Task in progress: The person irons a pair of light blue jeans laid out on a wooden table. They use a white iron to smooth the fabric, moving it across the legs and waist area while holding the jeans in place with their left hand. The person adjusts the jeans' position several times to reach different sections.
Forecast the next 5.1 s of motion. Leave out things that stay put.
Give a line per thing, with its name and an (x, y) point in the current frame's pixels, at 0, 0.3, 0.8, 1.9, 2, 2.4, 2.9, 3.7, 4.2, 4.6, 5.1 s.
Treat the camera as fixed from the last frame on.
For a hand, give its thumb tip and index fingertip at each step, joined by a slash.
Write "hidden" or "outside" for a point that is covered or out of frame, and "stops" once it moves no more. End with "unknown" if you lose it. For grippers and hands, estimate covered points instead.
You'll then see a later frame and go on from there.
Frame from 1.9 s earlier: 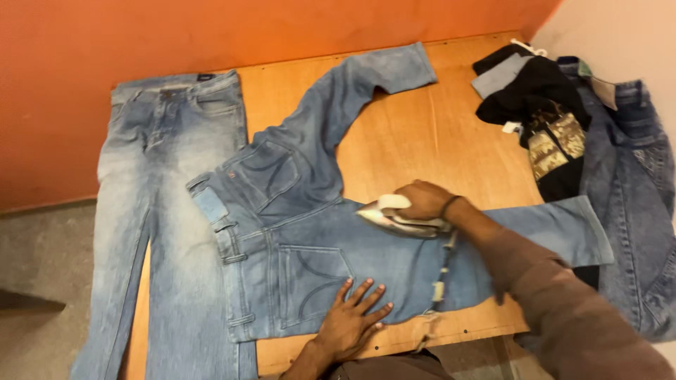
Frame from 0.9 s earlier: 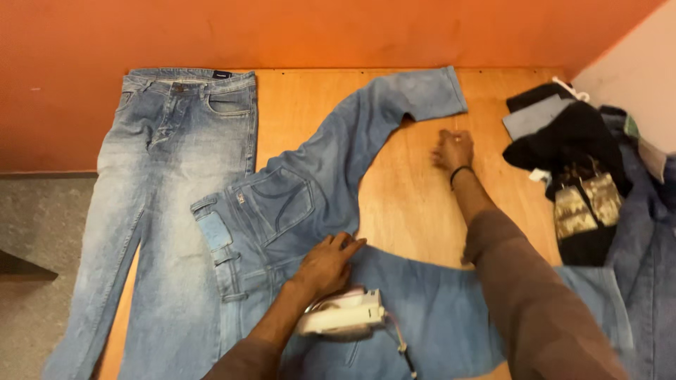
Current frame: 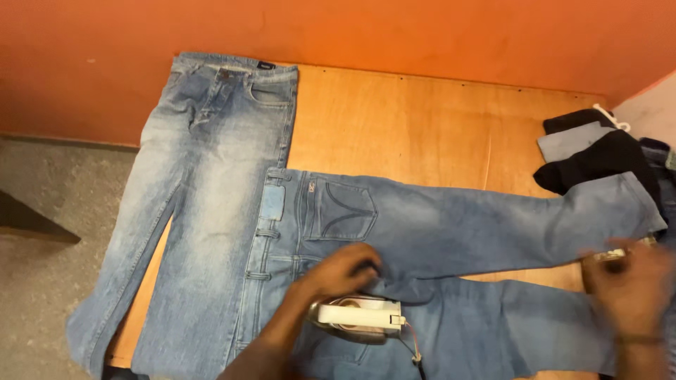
white clothes iron: (357, 319) (342, 321) (410, 286) (414, 248) (415, 271) (399, 276) (414, 283) (401, 291) (321, 213) (301, 243) (299, 204)
light blue jeans with waistband patch: (407, 264) (399, 271) (386, 279) (385, 288) (383, 295) (376, 305) (374, 297) (358, 291) (349, 284) (338, 278) (335, 284)
left hand: (367, 277)/(373, 266) (273, 269)/(275, 264) (347, 324)/(354, 303) outside/(302, 379) outside (264, 364)/(262, 352) (264, 259)/(270, 253) (322, 310)/(324, 286) (303, 318)/(304, 300) (266, 305)/(265, 289) (266, 325)/(266, 303)
right hand: (570, 266)/(581, 250) (331, 347)/(329, 308) (415, 290)/(410, 253) (404, 250)/(405, 234) (407, 269)/(409, 255) (387, 283)/(392, 266) (401, 283)/(400, 266) (395, 283)/(399, 271) (319, 191)/(323, 192) (293, 231)/(301, 227) (289, 180)/(305, 182)

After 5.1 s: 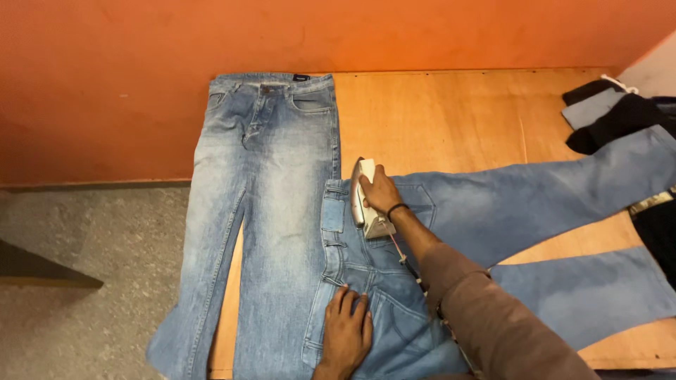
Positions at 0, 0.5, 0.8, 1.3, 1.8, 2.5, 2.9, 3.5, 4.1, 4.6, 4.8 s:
white clothes iron: (369, 198) (363, 234) (357, 205) (417, 251) (405, 199) (449, 257) (484, 256) (476, 219) (457, 206) (480, 224) (470, 205)
light blue jeans with waistband patch: (428, 266) (428, 267) (428, 262) (445, 283) (444, 269) (461, 280) (459, 280) (466, 268) (462, 271) (465, 267) (463, 263)
left hand: (370, 314)/(365, 294) (372, 321)/(368, 301) (368, 321)/(365, 302) (371, 280)/(366, 265) (397, 291)/(395, 269) (387, 289)/(377, 270) (374, 271)/(365, 258) (439, 242)/(418, 214) (441, 240)/(420, 210) stops
right hand: (361, 176)/(372, 177) (351, 212)/(364, 200) (349, 184)/(360, 172) (408, 239)/(415, 230) (398, 181)/(408, 178) (447, 261)/(433, 248) (479, 254)/(469, 245) (470, 209)/(474, 198) (460, 195)/(461, 183) (481, 211)/(485, 201) (472, 191)/(475, 180)

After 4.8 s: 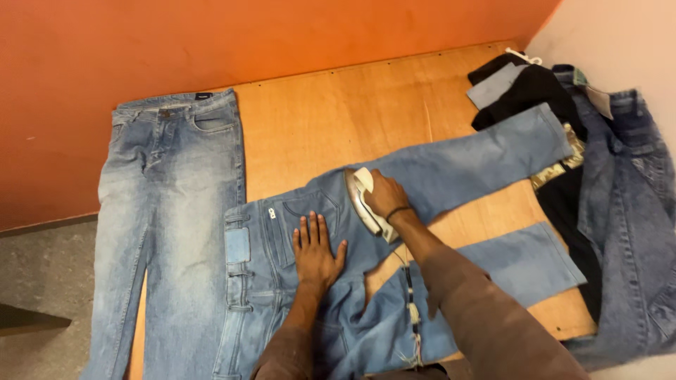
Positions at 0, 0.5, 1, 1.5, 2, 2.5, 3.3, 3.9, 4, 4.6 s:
white clothes iron: (371, 205) (413, 248) (416, 211) (408, 242) (392, 191) (393, 237) (378, 193) (414, 215) (403, 200) (375, 209)
light blue jeans with waistband patch: (365, 265) (365, 274) (354, 287) (355, 277) (360, 260) (359, 281) (352, 262) (356, 261) (358, 267) (353, 276)
left hand: (343, 242)/(318, 216) (337, 294)/(331, 270) (315, 323)/(315, 311) (330, 196)/(320, 189) (362, 279)/(365, 254) (351, 265)/(353, 261) (335, 171)/(328, 170) (356, 291)/(355, 272) (354, 300)/(353, 287) (270, 208)/(260, 214)
right hand: (369, 191)/(373, 179) (409, 235)/(412, 221) (398, 198)/(402, 194) (403, 232)/(402, 217) (386, 172)/(391, 168) (386, 222)/(386, 211) (371, 178)/(379, 164) (402, 201)/(405, 188) (390, 193)/(394, 176) (363, 202)/(364, 185)

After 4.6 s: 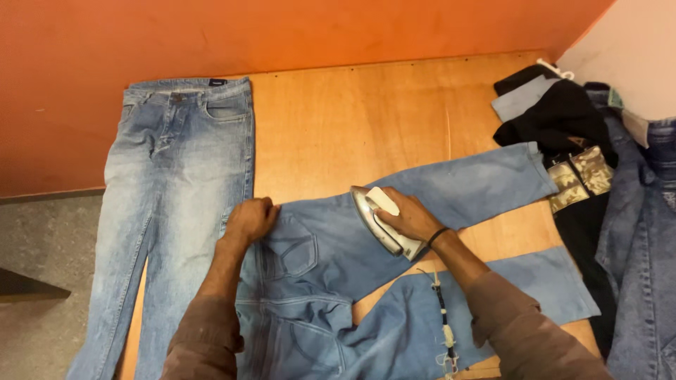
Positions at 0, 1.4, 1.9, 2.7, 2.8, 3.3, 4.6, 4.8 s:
white clothes iron: (387, 222) (331, 203) (347, 236) (367, 286) (368, 274) (366, 229) (426, 257) (438, 247)
light blue jeans with waistband patch: (358, 285) (355, 295) (355, 300) (356, 309) (354, 307) (350, 306) (358, 303) (366, 310)
left hand: (280, 209)/(270, 213) (321, 255)/(286, 219) (297, 252)/(276, 223) (296, 255)/(273, 224) (308, 267)/(294, 232) (337, 309)/(344, 291) (328, 318)/(316, 304) (388, 266)/(372, 244)
right hand: (376, 213)/(377, 195) (321, 190)/(328, 174) (336, 228)/(340, 215) (359, 272)/(366, 257) (357, 260)/(367, 245) (354, 215)/(367, 198) (420, 241)/(423, 227) (434, 229)/(439, 211)

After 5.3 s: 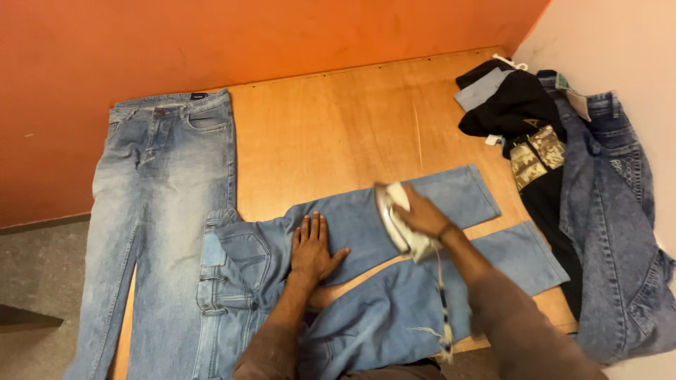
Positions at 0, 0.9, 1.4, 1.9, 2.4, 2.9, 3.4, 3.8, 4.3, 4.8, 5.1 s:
white clothes iron: (402, 221) (407, 207) (334, 225) (346, 204) (386, 185) (385, 187) (342, 221) (408, 210) (341, 258) (394, 238) (379, 244)
light blue jeans with waistband patch: (340, 277) (329, 279) (327, 278) (328, 272) (331, 276) (331, 274) (330, 280) (332, 283) (327, 290) (328, 284) (328, 282)
left hand: (348, 251)/(319, 213) (320, 278)/(287, 215) (316, 281)/(286, 214) (315, 281)/(285, 214) (317, 283)/(290, 214) (317, 281)/(289, 214) (299, 275)/(292, 218) (289, 263)/(289, 223) (297, 284)/(284, 239) (292, 282)/(280, 237) (281, 264)/(279, 238)
right hand: (394, 205)/(398, 190) (393, 192)/(400, 177) (325, 216)/(336, 186) (338, 194)/(341, 172) (371, 188)/(371, 173) (370, 195)/(371, 178) (329, 226)/(332, 213) (392, 213)/(399, 199) (333, 267)/(329, 252) (382, 248)/(376, 233) (363, 254)/(365, 237)

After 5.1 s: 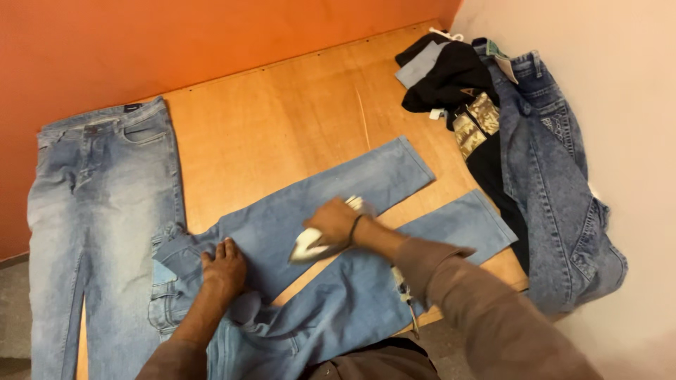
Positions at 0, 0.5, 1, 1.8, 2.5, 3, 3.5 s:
white clothes iron: (328, 234) (418, 176) (402, 165) (394, 141) (446, 143) (560, 153) hidden
light blue jeans with waistband patch: (289, 280) (313, 260) (307, 250) (306, 248) (302, 254) (308, 260) (301, 266)
left hand: (238, 269)/(234, 244) (344, 215)/(316, 189) (312, 223)/(287, 197) (307, 224)/(285, 197) (304, 228)/(280, 200) (316, 235)/(300, 216) (192, 368)/(164, 378)
right hand: (313, 246)/(315, 229) (400, 182)/(404, 166) (386, 172)/(391, 158) (376, 133)/(393, 126) (446, 119)/(452, 114) (520, 110)/(535, 99) (372, 207)/(368, 189)

